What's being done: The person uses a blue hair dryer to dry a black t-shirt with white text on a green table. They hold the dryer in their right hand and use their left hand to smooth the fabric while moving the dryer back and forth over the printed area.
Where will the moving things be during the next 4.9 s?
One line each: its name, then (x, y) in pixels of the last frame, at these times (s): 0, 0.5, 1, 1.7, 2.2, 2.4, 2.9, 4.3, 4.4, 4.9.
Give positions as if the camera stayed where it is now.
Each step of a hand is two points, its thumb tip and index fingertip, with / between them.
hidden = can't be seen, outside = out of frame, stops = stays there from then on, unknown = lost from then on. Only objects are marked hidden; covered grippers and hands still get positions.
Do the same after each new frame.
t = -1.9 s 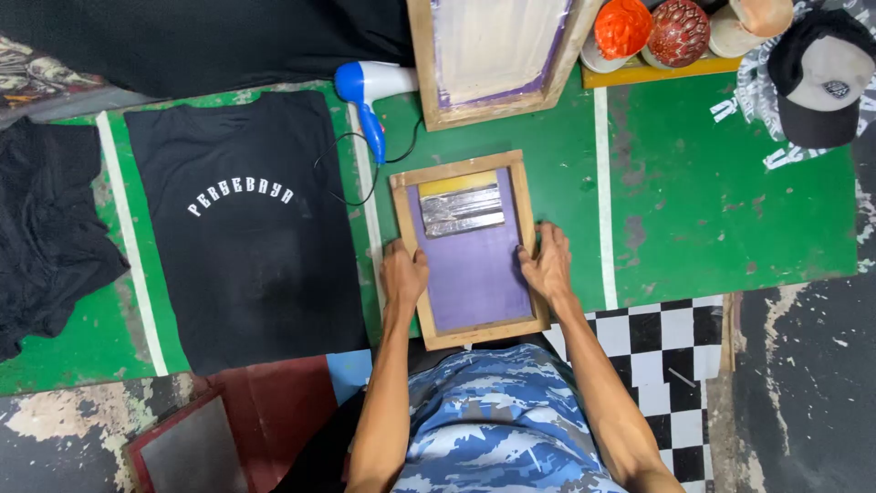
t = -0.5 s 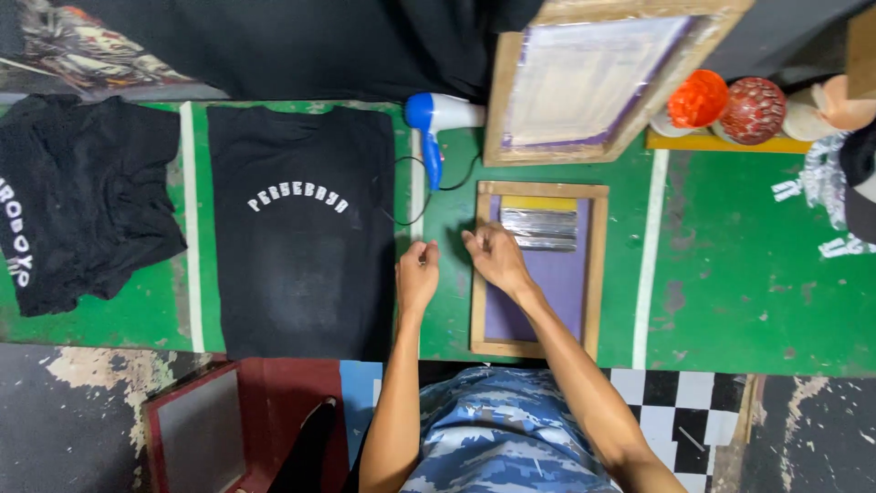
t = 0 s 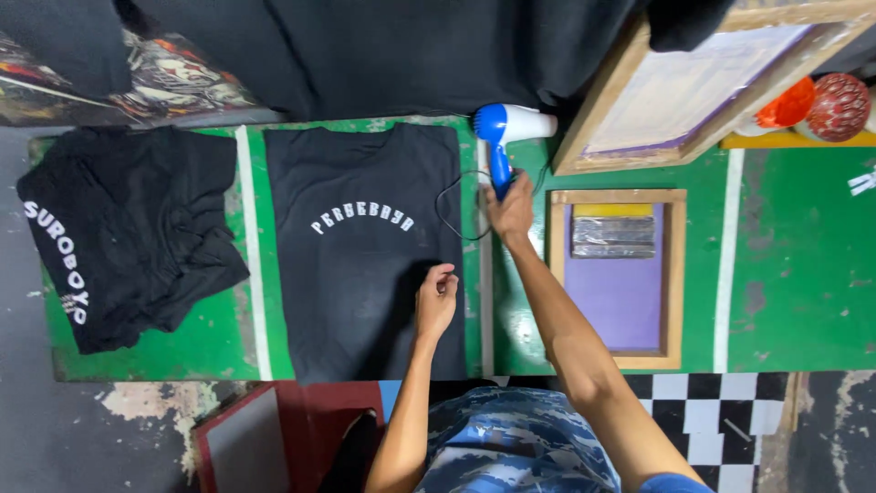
blue and white hair dryer: (501, 134) (414, 180) (400, 445) outside (446, 438) outside (190, 354) outside outside (255, 317)
left hand: (453, 278)/(453, 269) (447, 266)/(440, 257) (458, 303)/(458, 288) (458, 320)/(443, 301) (363, 280)/(356, 256) (365, 281)/(363, 257) (360, 260)/(357, 232) (399, 278)/(396, 263) (398, 275)/(407, 254) (354, 246)/(344, 218)
right hand: (486, 188)/(515, 172) (466, 234)/(481, 220) (451, 336)/(447, 293) (460, 331)/(467, 334) (506, 276)/(512, 287) (411, 324)/(418, 320) (435, 276)/(442, 282) (355, 300)/(359, 289) (318, 312)/(331, 307) (441, 265)/(449, 277)

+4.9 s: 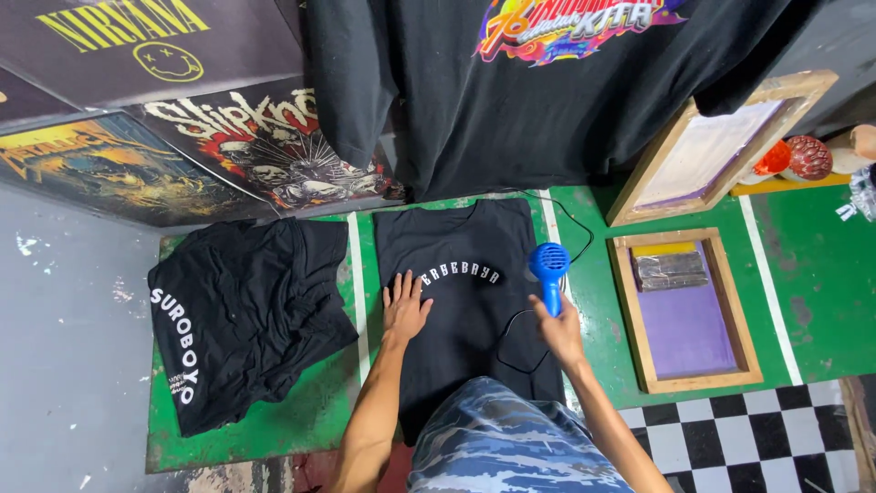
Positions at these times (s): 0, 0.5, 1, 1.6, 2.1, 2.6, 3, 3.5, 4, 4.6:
blue and white hair dryer: (549, 268) (431, 309) (578, 271) (440, 319) (578, 274) (446, 306) (515, 287) (535, 293) (480, 303) (518, 290)
left hand: (431, 301)/(419, 278) (476, 321)/(471, 286) (432, 297)/(427, 274) (472, 337)/(483, 312) (436, 286)/(430, 265) (481, 338)/(481, 311) (460, 307)/(458, 281) (468, 308)/(459, 281) (473, 319)/(464, 314) (476, 310)/(465, 289)
right hand: (533, 297)/(539, 309) (435, 346)/(439, 341) (558, 296)/(564, 307) (441, 358)/(453, 356) (560, 300)/(564, 315) (448, 346)/(450, 341) (502, 322)/(509, 325) (518, 322)/(528, 334) (475, 342)/(474, 330) (507, 328)/(507, 323)

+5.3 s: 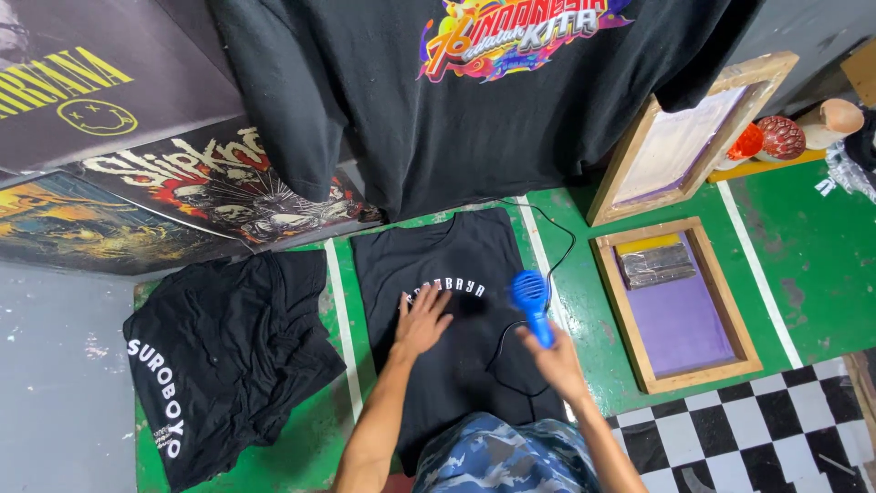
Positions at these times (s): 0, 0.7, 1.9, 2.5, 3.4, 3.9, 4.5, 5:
blue and white hair dryer: (530, 299) (448, 335) (437, 353) (575, 301) (505, 314) (539, 298) (503, 315) (580, 295)
left hand: (451, 318)/(449, 294) (465, 346)/(481, 327) (498, 370)/(503, 339) (457, 303)/(449, 275) (478, 324)/(479, 296) (497, 326)/(487, 302) (495, 315)/(489, 289) (483, 303)/(476, 279)
right hand: (519, 331)/(527, 339) (458, 377)/(455, 370) (449, 392)/(446, 386) (560, 334)/(563, 342) (505, 356)/(504, 342) (534, 334)/(534, 332) (507, 356)/(505, 347) (562, 326)/(570, 338)

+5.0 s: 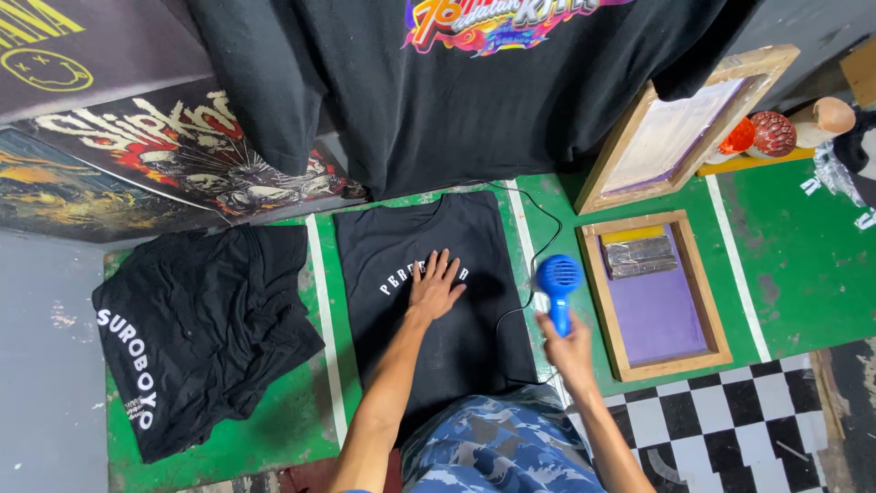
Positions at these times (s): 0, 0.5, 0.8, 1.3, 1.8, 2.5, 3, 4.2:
blue and white hair dryer: (558, 283) (438, 313) (552, 289) (493, 296) (522, 288) (472, 298) (501, 290) (462, 305)
left hand: (464, 287)/(458, 262) (487, 334)/(487, 307) (454, 272)/(449, 248) (478, 319)/(473, 300) (466, 301)/(465, 278) (476, 322)/(475, 296) (456, 304)/(450, 283) (454, 319)/(452, 304)
right hand: (538, 314)/(545, 327) (432, 351)/(446, 354) (533, 319)/(542, 334) (480, 329)/(489, 337) (509, 317)/(519, 330) (466, 337)/(474, 333) (489, 321)/(500, 333) (459, 344)/(461, 345)

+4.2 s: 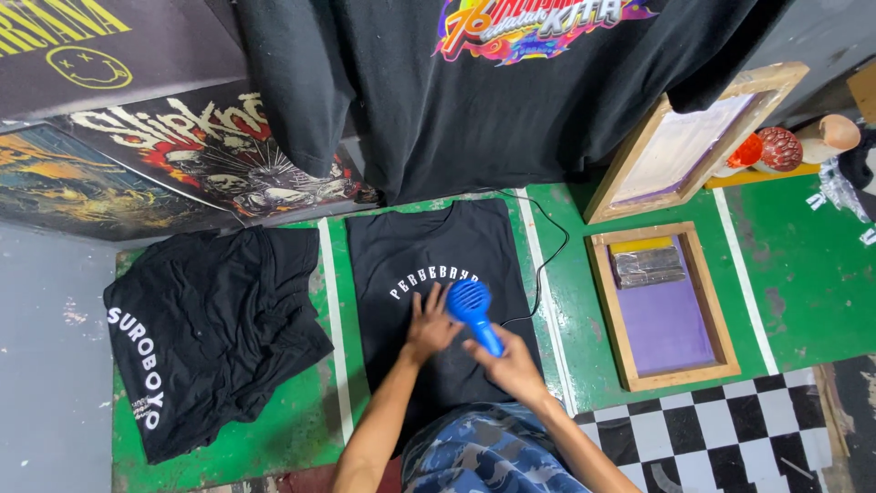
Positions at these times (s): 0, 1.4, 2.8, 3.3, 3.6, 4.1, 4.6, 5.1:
blue and white hair dryer: (471, 308) (568, 279) (610, 311) (454, 307) (375, 350) (573, 289) (399, 331) (518, 290)
left hand: (458, 325)/(456, 310) (428, 301)/(423, 277) (413, 295)/(408, 273) (452, 339)/(442, 307) (460, 352)/(456, 319) (408, 304)/(396, 276) (460, 365)/(452, 328) (412, 316)/(397, 287)
right hand: (468, 347)/(470, 347) (539, 307)/(544, 325) (578, 334)/(583, 350) (452, 347)/(454, 346) (390, 389)/(395, 386) (542, 317)/(544, 323) (412, 373)/(408, 363) (502, 325)/(506, 326)

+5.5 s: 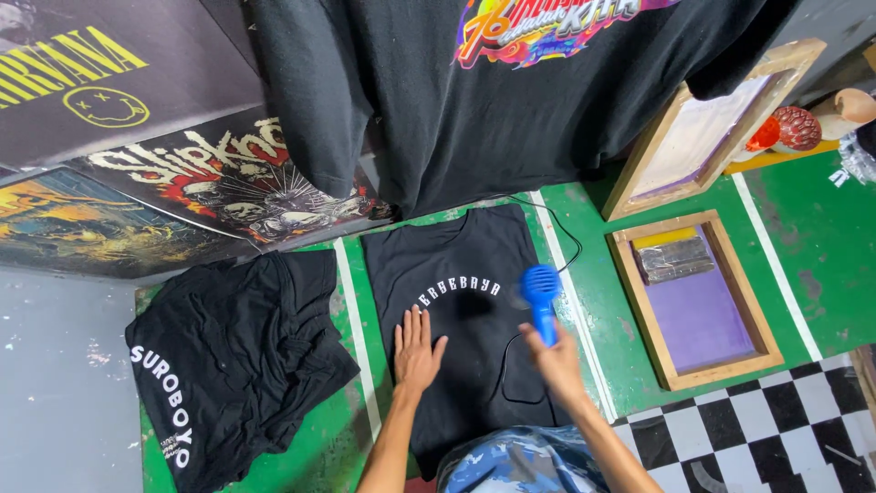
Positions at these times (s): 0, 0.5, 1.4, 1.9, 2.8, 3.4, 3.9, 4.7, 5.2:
blue and white hair dryer: (541, 294) (420, 360) (456, 338) (499, 316) (436, 357) (621, 302) (486, 336) (611, 294) (456, 387)
left hand: (446, 339)/(426, 312) (460, 362)/(448, 344) (473, 365)/(465, 342) (448, 337)/(434, 309) (505, 373)/(502, 340) (450, 318)/(440, 288) (500, 359)/(495, 334) (450, 315)/(439, 288) (522, 365)/(515, 335)
right hand: (521, 327)/(529, 339) (428, 402)/(435, 397) (468, 387)/(462, 374) (498, 357)/(497, 350) (449, 400)/(448, 390) (593, 329)/(596, 337) (489, 379)/(484, 371) (592, 329)/(594, 335) (478, 426)/(476, 416)

